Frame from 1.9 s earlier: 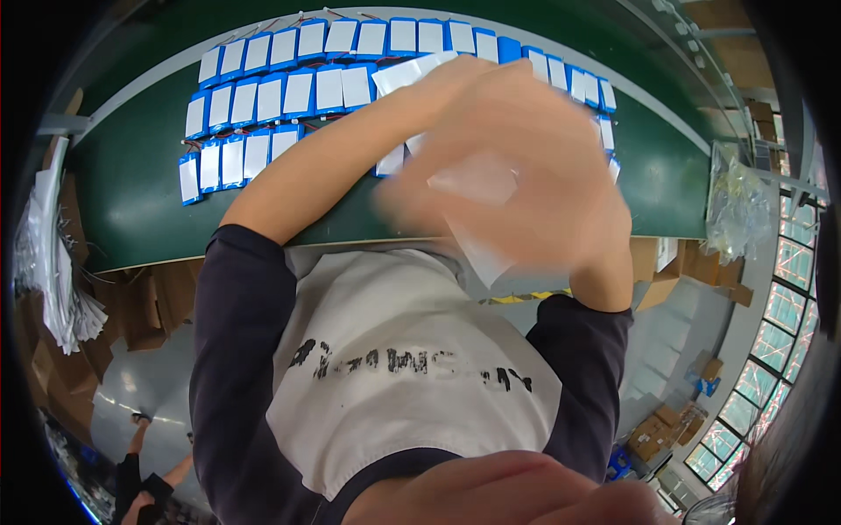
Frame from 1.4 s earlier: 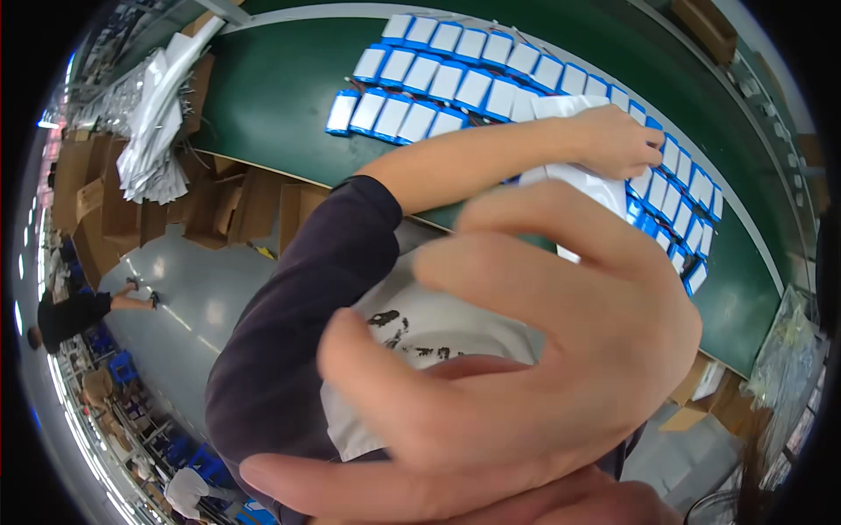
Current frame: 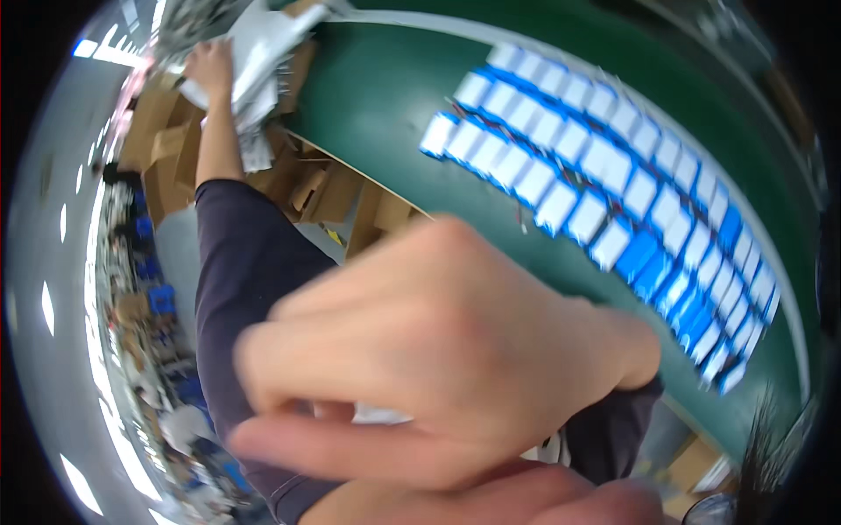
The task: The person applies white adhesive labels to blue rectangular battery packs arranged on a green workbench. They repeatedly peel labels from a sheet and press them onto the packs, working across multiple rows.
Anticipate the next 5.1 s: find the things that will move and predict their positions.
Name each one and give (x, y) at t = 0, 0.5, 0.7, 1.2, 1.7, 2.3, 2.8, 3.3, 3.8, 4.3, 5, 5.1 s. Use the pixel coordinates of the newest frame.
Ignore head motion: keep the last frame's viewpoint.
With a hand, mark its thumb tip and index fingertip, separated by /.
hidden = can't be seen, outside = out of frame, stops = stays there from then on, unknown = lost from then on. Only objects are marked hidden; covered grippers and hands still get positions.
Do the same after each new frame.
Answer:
empty white backing sheet: (269, 46) (263, 68) (275, 48) stops
left hand: (229, 40)/(216, 45) (279, 56)/(268, 54) (304, 34)/(296, 40) (417, 16)/(416, 13) (385, 15)/(383, 12) (259, 73)/(249, 65) (267, 78)/(259, 71) (255, 74)/(248, 71) (353, 13)/(341, 26) outside unknown
right hand: (292, 397)/(348, 376) (417, 436)/(455, 408) (490, 426)/(523, 397) (376, 375)/(393, 339) (506, 428)/(523, 362) (491, 404)/(492, 338) (504, 396)/(535, 315) (537, 448)/(567, 366) (436, 364)/(495, 330) unknown

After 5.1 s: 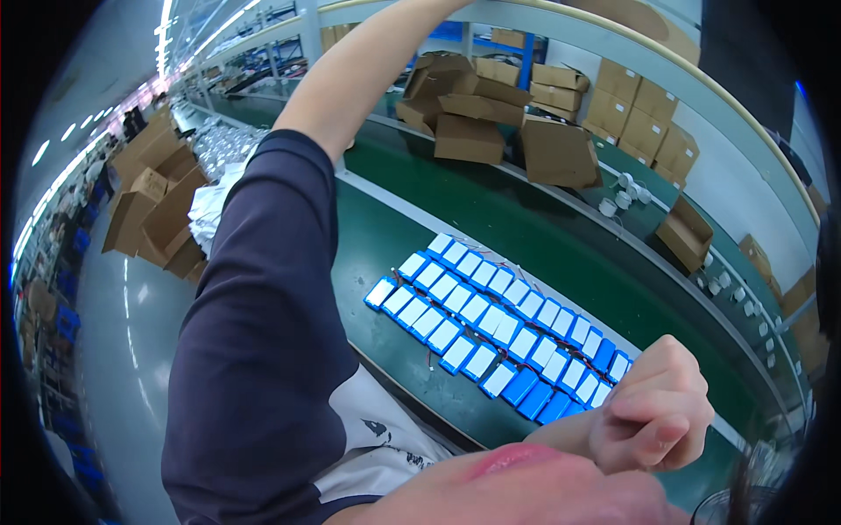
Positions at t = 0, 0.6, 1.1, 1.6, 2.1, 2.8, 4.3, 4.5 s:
white adhesive label sheet: hidden (549, 28) (564, 285) (532, 328) (491, 354) (465, 343) (453, 375) (449, 362)
strip of white labels: hidden hidden hidden hidden hidden hidden (539, 393) (591, 444)
left hand: outside (511, 19)/(522, 5) (505, 248)/(526, 192) (526, 276)/(543, 271) (500, 257)/(521, 280) (514, 275)/(523, 277) (538, 300)/(538, 284) (534, 295)/(545, 268)
right hand: (662, 435)/(620, 399) (680, 247)/(640, 208) (587, 277)/(601, 258) (556, 307)/(598, 285) (520, 306)/(508, 305) (525, 311)/(525, 292) (555, 423)/(575, 399) (609, 438)/(613, 428)

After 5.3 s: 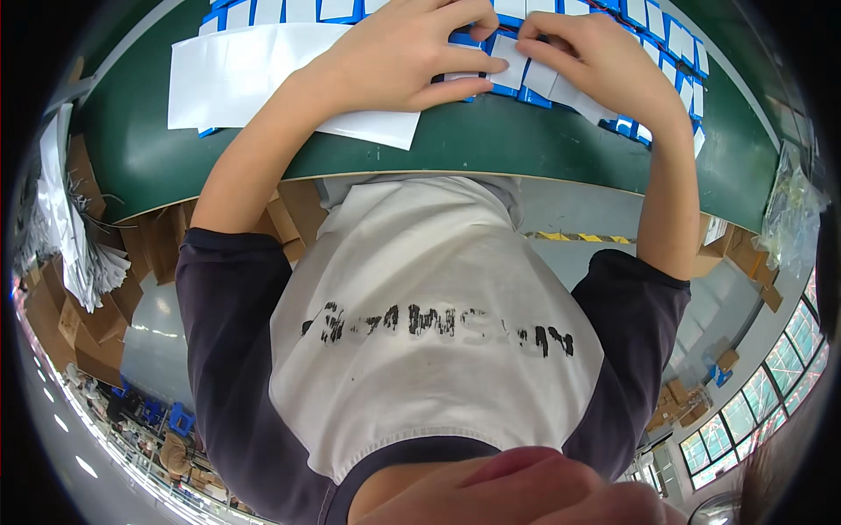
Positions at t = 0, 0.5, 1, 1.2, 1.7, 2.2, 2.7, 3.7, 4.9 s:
strip of white labels: (552, 81) (579, 84) (604, 70) (610, 90) (594, 83) (638, 122) (630, 158) (628, 105) (614, 105)
left hand: (474, 83)/(494, 65) (483, 77)/(504, 59) (515, 95)/(537, 77) (519, 92)/(535, 78) (537, 95)/(559, 74) (556, 104)/(584, 75) (564, 104)/(575, 84) (582, 113)/(614, 105) (556, 102)/(593, 100)
right hand: (531, 47)/(522, 30) (575, 69)/(562, 43) (590, 49)/(588, 16) (612, 66)/(603, 33) (598, 69)/(582, 32) (630, 106)/(637, 68) (624, 161)/(637, 146) (633, 98)/(636, 91) (621, 103)/(592, 41)

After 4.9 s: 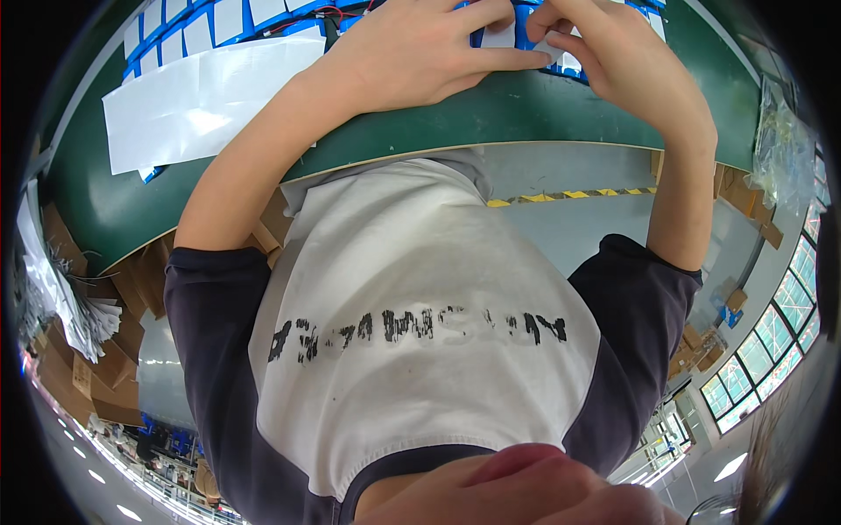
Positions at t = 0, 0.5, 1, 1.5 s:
left hand: (487, 59)/(531, 50) (489, 58)/(525, 26) (377, 43)/(376, 3) (372, 37)/(366, 12)
right hand: (563, 46)/outside (549, 7)/outside (385, 73)/outside (399, 61)/outside

